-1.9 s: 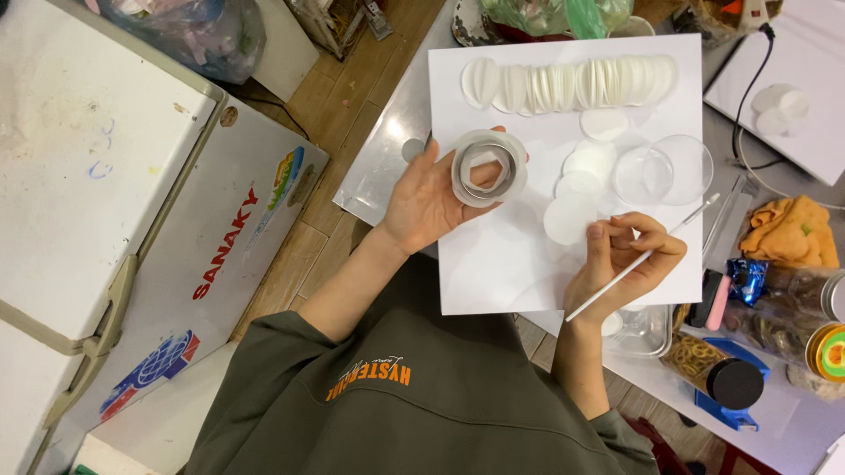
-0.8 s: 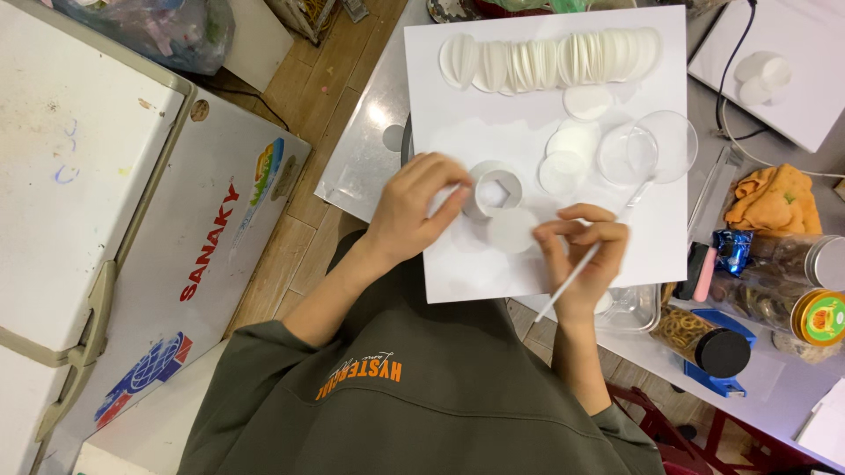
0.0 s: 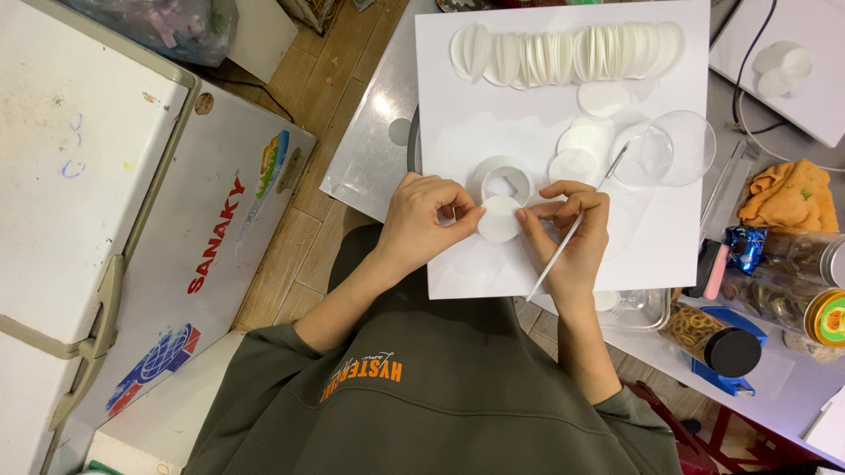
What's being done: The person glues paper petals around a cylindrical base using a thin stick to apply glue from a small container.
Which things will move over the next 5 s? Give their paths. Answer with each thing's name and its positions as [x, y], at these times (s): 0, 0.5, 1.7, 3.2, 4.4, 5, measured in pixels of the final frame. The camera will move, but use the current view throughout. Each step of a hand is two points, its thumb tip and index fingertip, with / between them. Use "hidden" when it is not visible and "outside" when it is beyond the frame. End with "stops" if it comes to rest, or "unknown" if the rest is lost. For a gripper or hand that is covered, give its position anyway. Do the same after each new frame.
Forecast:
cylindrical base wrapped in white petals: [503, 182] [503, 182] [504, 181] [502, 196] [501, 194] [508, 202]
thin white glue brush: [577, 223] [574, 218] [567, 217] [766, 216] [596, 224] [609, 213]
left hand: [483, 215]/[463, 220] [482, 213]/[463, 218] [497, 217]/[483, 208] [496, 220]/[475, 211] [491, 226]/[484, 220] [495, 232]/[483, 221]
right hand: [524, 213]/[565, 211] [520, 206]/[561, 204] [513, 204]/[553, 199] [743, 190]/[735, 186] [563, 209]/[553, 217] [610, 213]/[597, 208]

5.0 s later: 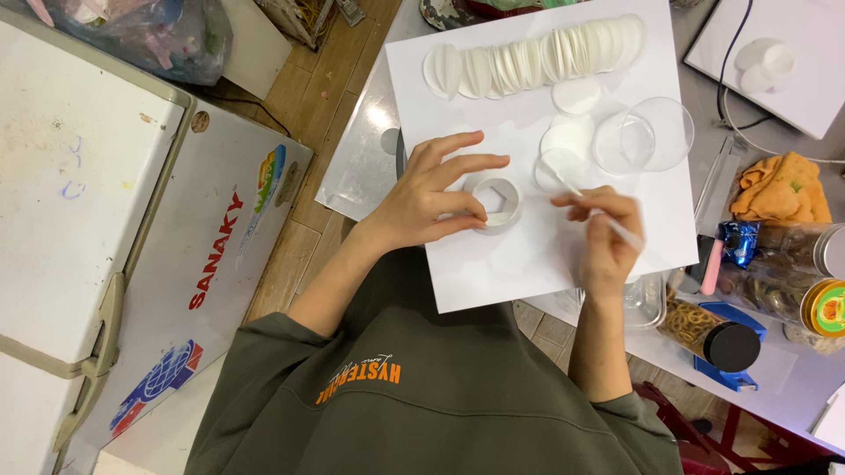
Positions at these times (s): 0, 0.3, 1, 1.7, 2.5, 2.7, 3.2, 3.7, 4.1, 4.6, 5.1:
cylindrical base wrapped in white petals: [494, 201] [490, 202] [496, 209] [496, 209] [479, 185] [481, 182] [479, 172] stops
thin white glue brush: [594, 208] [541, 223] [666, 231] [617, 234] [630, 237] [580, 237] [534, 224] [530, 222] stops
round white paper petal: hidden hidden hidden [554, 210] [572, 209] [514, 223] [474, 211] stops
left hand: [484, 231]/[472, 221] [484, 222]/[467, 220] [549, 196]/[553, 167] [525, 213]/[533, 188] [469, 213]/[475, 198] [468, 209]/[475, 195] [460, 203]/[443, 191] [456, 199]/[444, 191] [458, 196]/[445, 188] [457, 196]/[445, 187] [476, 202]/[467, 190]
right hand: [595, 208]/[583, 204] [516, 226]/[522, 225] [676, 229]/[650, 201] [589, 209]/[609, 214] [596, 207]/[627, 225] [539, 215]/[573, 220] [496, 199]/[529, 208] [498, 197]/[526, 208] [497, 196]/[525, 207] [491, 196]/[522, 204] [489, 196]/[525, 204]

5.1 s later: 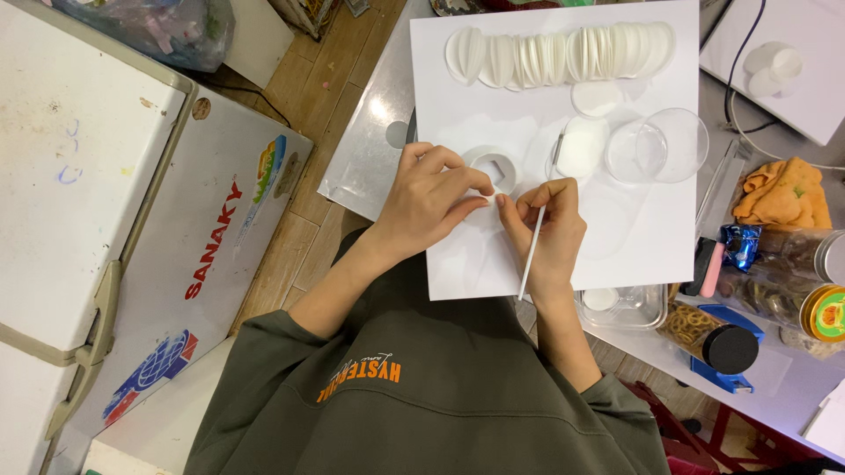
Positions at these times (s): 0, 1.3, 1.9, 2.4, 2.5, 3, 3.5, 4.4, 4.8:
cylindrical base wrapped in white petals: [491, 173] [492, 185] [497, 204] [511, 204] [505, 193] [502, 184] [497, 185] [494, 176] [494, 189]
thin white glue brush: [540, 218] [542, 216] [741, 225] [747, 179] [684, 239] [595, 260] [624, 250] [587, 249] [620, 248]
left hand: [487, 201]/[479, 189] [489, 212]/[484, 193] [487, 230]/[478, 216] [495, 232]/[484, 220] [507, 224]/[490, 218] [512, 213]/[493, 205] [491, 216]/[485, 205] [500, 195]/[489, 197] [492, 206]/[481, 203]
right hand: [499, 195]/[536, 204] [506, 210]/[534, 215] [716, 180]/[699, 167] [694, 133]/[690, 138] [628, 199]/[629, 204] [546, 226]/[561, 235] [582, 217]/[597, 226] [546, 217]/[558, 224] [588, 210]/[597, 216]

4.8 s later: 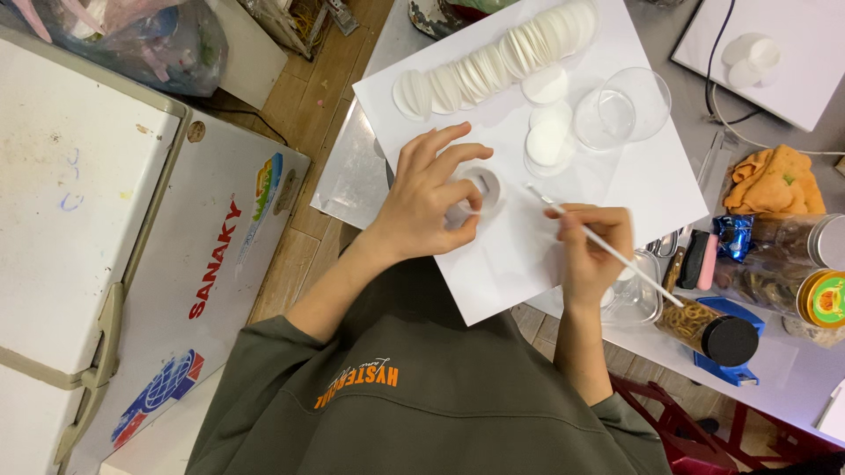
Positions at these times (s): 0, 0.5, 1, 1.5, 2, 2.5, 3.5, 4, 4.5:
thin white glue brush: [603, 244] [622, 238] [621, 237] [603, 228] [578, 245] [535, 234] [517, 242] [514, 230] [513, 223]
round white paper petal: hidden hidden [539, 150] [562, 192] [516, 214] [473, 222] [471, 220] [470, 222] [469, 214]
left hand: [474, 209]/[463, 207] [545, 169]/[554, 126] [550, 135]/[543, 118] [535, 201]/[551, 183] [457, 229]/[461, 202] [455, 212]/[434, 192] [469, 222]/[458, 197] [473, 214]/[464, 185] [461, 211]/[453, 211]
right hand: [570, 209]/[579, 214] [598, 208]/[607, 210] [594, 206]/[601, 206] [570, 192]/[599, 202] [541, 209]/[562, 211] [494, 213]/[529, 230] [484, 211]/[524, 226] [484, 218]/[507, 225] [482, 215]/[512, 222]

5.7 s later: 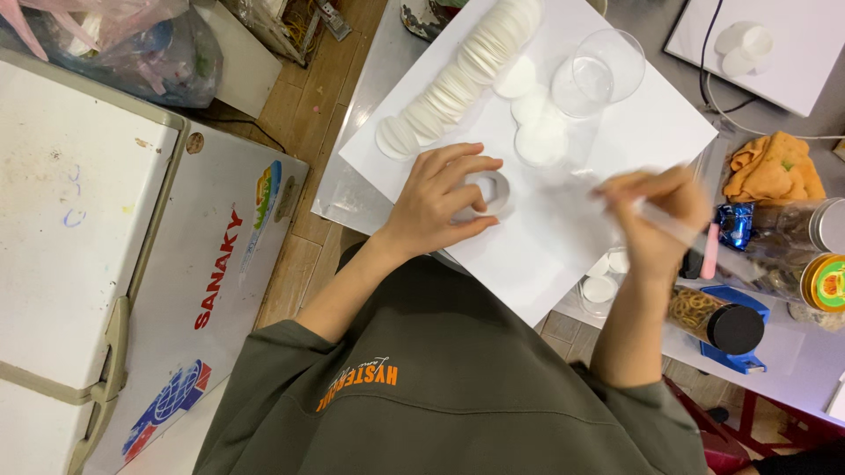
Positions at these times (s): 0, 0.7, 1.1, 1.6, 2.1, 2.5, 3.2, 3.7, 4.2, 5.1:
thin white glue brush: [673, 227] [585, 246] [570, 267] [566, 277] [590, 270] [590, 267] [616, 273] [575, 134] [566, 143] [597, 184]
round white paper petal: hidden hidden hidden hidden [537, 139] [537, 139] [537, 139] [534, 143] [532, 148] [548, 172]
left hand: [493, 224]/[471, 218] [493, 220]/[467, 210] [509, 226]/[482, 188] [511, 223]/[480, 187] [469, 222]/[462, 214] [469, 212]/[458, 213] [497, 221]/[486, 213] [462, 216]/[472, 207] [443, 204]/[465, 187] [463, 219]/[465, 193]
right hand: [615, 178]/[636, 191] [536, 220]/[554, 229] [528, 231]/[545, 245] [526, 236]/[543, 253] [558, 230]/[575, 243] [557, 229]/[574, 241] [613, 226]/[599, 216] [523, 155]/[557, 145] [521, 158]/[549, 137] [551, 171]/[578, 154]

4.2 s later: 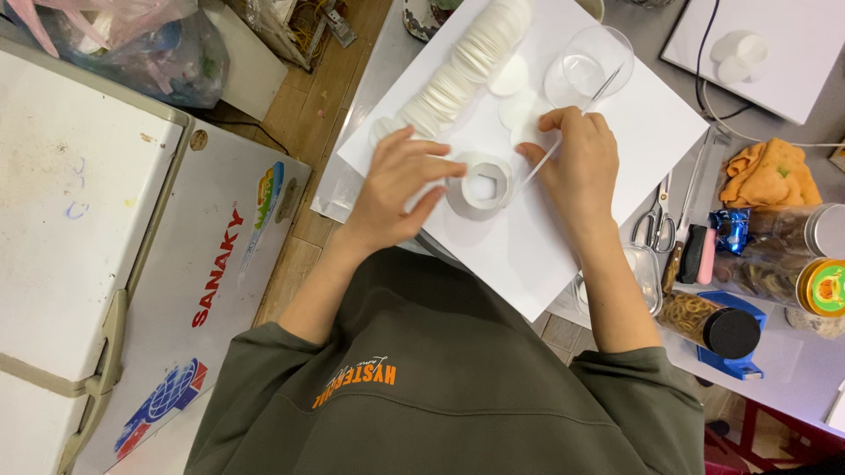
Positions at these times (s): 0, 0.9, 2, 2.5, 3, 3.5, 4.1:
cylindrical base wrapped in white petals: [481, 186] [481, 182] [484, 163] [484, 163] [484, 163] [482, 167] [486, 174]
thin white glue brush: [564, 135] [595, 175] [551, 204] [550, 204] [546, 203] [543, 203] [532, 207]
round white paper petal: [531, 140] [546, 164] [483, 204] [484, 205] [482, 205] [481, 207] [482, 200]
left hand: [442, 193]/[464, 175] [462, 209]/[464, 181] [468, 198]/[457, 204] [468, 197]/[457, 204] [467, 200]/[457, 206] [481, 201]/[472, 194] [481, 199]/[466, 191]
right hand: [520, 150]/[547, 128] [550, 162]/[576, 145] [503, 187]/[544, 192] [504, 184]/[546, 190] [500, 186]/[541, 192] [497, 190]/[538, 194] [504, 200]/[526, 206]

